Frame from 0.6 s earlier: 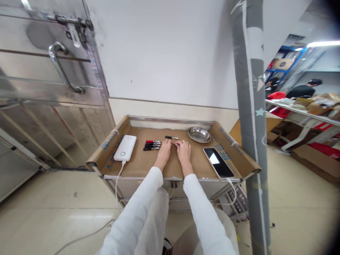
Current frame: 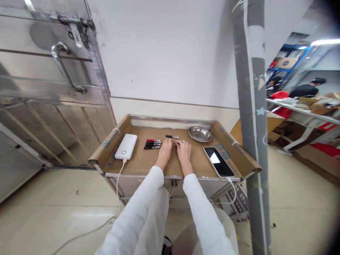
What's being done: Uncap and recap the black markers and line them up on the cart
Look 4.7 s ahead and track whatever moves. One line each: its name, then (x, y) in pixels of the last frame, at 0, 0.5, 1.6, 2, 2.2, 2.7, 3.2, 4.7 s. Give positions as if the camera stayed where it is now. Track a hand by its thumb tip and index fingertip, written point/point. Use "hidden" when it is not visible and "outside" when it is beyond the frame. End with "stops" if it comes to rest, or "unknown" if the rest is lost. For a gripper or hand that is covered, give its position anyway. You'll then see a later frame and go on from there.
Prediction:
black-capped marker: (172, 137) (172, 137) (172, 143) (163, 142) (155, 146) (152, 149) (153, 151) (173, 135)
left hand: (169, 145)/(173, 143) (171, 144)/(175, 139) (171, 146)/(172, 144) (165, 144)/(164, 143) (156, 148)/(156, 146) (162, 148)/(164, 146) (171, 151)/(173, 151) (167, 129)/(164, 125)
right hand: (178, 143)/(176, 144) (180, 144)/(177, 144) (183, 143)/(179, 142) (175, 149)/(176, 135) (177, 149)/(176, 138) (178, 149)/(175, 146) (179, 149)/(176, 146) (176, 136)/(175, 136)

